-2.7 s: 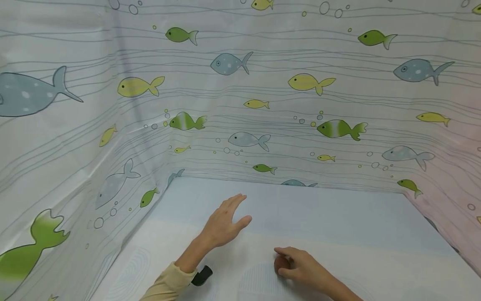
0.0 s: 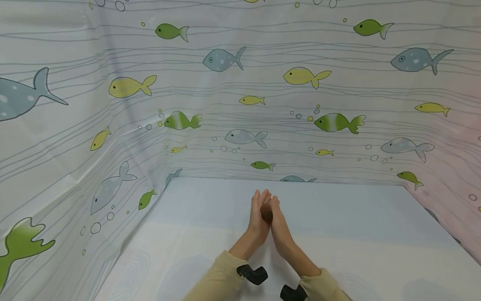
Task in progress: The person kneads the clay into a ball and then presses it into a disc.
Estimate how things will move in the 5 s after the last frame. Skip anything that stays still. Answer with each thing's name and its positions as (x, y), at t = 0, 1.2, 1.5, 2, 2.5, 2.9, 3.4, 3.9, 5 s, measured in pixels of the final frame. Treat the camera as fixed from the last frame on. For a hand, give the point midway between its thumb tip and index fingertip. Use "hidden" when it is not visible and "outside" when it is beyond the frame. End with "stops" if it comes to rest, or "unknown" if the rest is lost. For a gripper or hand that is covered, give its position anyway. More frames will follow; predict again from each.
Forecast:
brown clay ball: (267, 213) (281, 207) (277, 211) (270, 215) (262, 210) (273, 209) (280, 215) (279, 216) (270, 213)
left hand: (259, 191) (272, 200) (272, 197) (261, 189) (251, 179) (266, 189) (273, 199) (270, 195) (259, 181)
right hand: (269, 198) (290, 182) (283, 188) (270, 199) (270, 200) (281, 188) (288, 187) (286, 191) (278, 197)

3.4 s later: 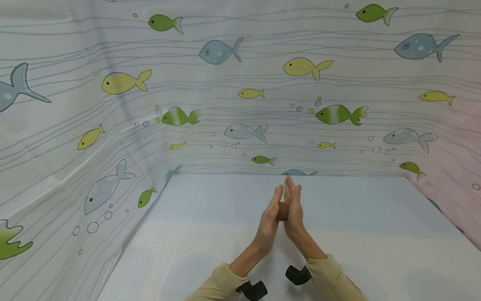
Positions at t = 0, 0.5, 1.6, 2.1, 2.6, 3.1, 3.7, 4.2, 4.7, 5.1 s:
brown clay ball: (283, 212) (281, 213) (272, 210) (281, 209) (286, 210) (279, 214) (275, 208) (282, 210) (289, 205) (287, 207)
left hand: (275, 196) (272, 192) (260, 177) (273, 193) (277, 200) (267, 188) (261, 175) (273, 188) (281, 198) (277, 193)
right hand: (290, 182) (288, 187) (280, 193) (290, 179) (300, 171) (284, 190) (283, 196) (291, 186) (307, 169) (300, 172)

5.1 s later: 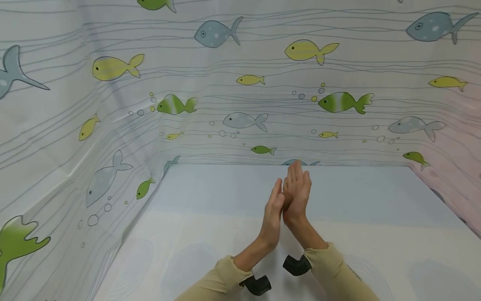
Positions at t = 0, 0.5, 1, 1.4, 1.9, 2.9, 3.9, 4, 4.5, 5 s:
brown clay ball: (286, 201) (272, 198) (273, 197) (279, 201) (285, 203) (268, 204) (284, 207) (286, 207) (287, 203) (280, 207)
left hand: (276, 188) (258, 170) (264, 169) (273, 180) (277, 189) (250, 173) (274, 190) (276, 192) (277, 194) (266, 185)
right hand: (300, 166) (279, 183) (276, 181) (286, 178) (299, 171) (274, 189) (296, 176) (298, 174) (301, 168) (288, 181)

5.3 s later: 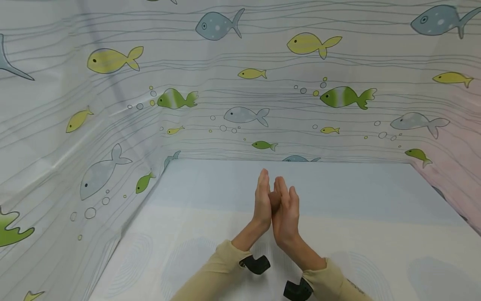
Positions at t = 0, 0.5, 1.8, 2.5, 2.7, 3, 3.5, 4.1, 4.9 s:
brown clay ball: (274, 201) (276, 200) (282, 205) (260, 196) (262, 198) (276, 201) (286, 199) (280, 202) (272, 194)
left hand: (260, 173) (266, 171) (270, 180) (245, 155) (249, 160) (266, 176) (275, 185) (267, 178) (259, 163)
right hand: (282, 182) (284, 181) (283, 182) (269, 190) (270, 187) (281, 179) (300, 165) (286, 177) (283, 174)

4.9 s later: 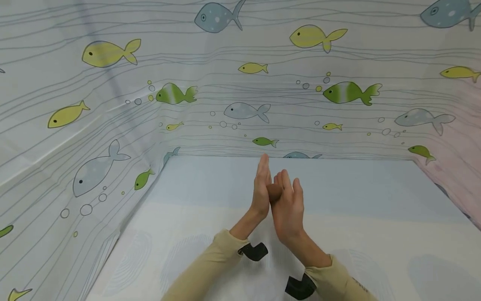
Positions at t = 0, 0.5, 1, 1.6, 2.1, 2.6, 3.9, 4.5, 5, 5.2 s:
brown clay ball: (274, 193) (285, 195) (288, 198) (276, 198) (274, 196) (283, 195) (267, 192) (276, 197) (283, 199) (287, 199)
left hand: (260, 161) (271, 177) (275, 181) (259, 168) (257, 162) (270, 177) (247, 155) (265, 173) (271, 183) (276, 187)
right hand: (285, 173) (298, 167) (304, 163) (284, 181) (286, 178) (302, 162) (283, 178) (291, 172) (301, 166) (308, 162)

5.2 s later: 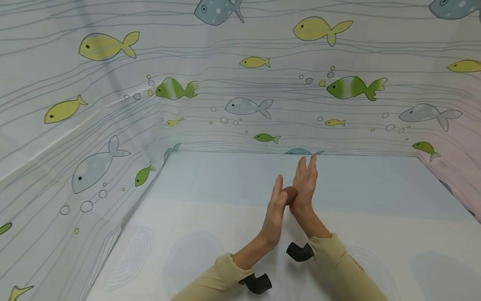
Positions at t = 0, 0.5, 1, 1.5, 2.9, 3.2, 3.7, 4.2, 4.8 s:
brown clay ball: (289, 196) (288, 196) (272, 193) (276, 192) (274, 194) (272, 192) (286, 194) (291, 193) (273, 196)
left hand: (278, 184) (275, 179) (256, 158) (263, 162) (260, 161) (256, 157) (274, 174) (282, 183) (257, 164)
right hand: (311, 159) (303, 162) (283, 177) (289, 172) (284, 182) (281, 183) (295, 167) (307, 155) (281, 180)

